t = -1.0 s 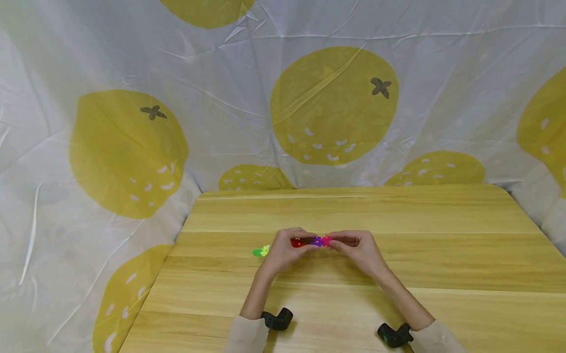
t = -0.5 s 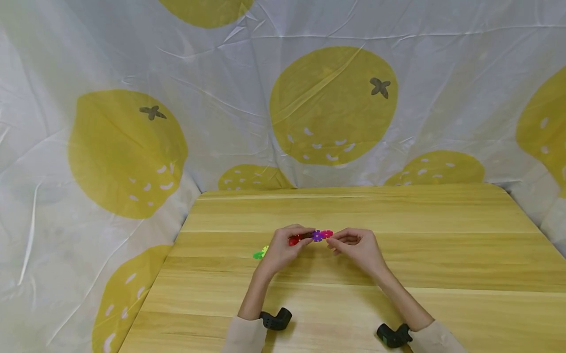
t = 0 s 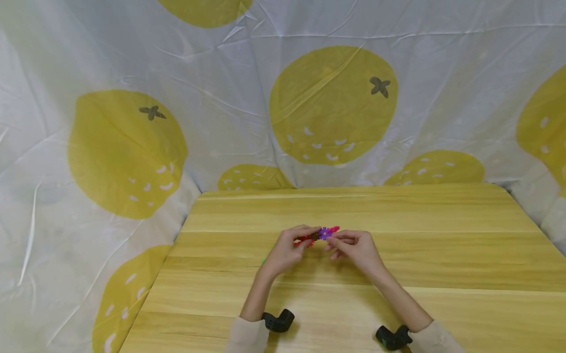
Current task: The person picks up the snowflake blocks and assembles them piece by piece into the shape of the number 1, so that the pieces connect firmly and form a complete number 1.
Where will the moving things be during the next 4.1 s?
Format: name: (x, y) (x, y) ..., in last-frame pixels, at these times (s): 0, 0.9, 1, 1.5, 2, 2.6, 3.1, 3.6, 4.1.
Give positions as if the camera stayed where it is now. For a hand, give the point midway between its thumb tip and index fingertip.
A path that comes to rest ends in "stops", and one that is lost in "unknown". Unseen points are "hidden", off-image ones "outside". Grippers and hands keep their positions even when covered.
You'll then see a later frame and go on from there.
multicolored chain of snowflake blocks: (306, 243) (318, 243) (320, 243) (323, 241) (328, 239) stops
left hand: (313, 236) (320, 235) (321, 237) (319, 236) (323, 234) (325, 231) (325, 236) (323, 234) (322, 233)
right hand: (322, 240) (321, 240) (324, 238) (326, 234) (330, 230) stops

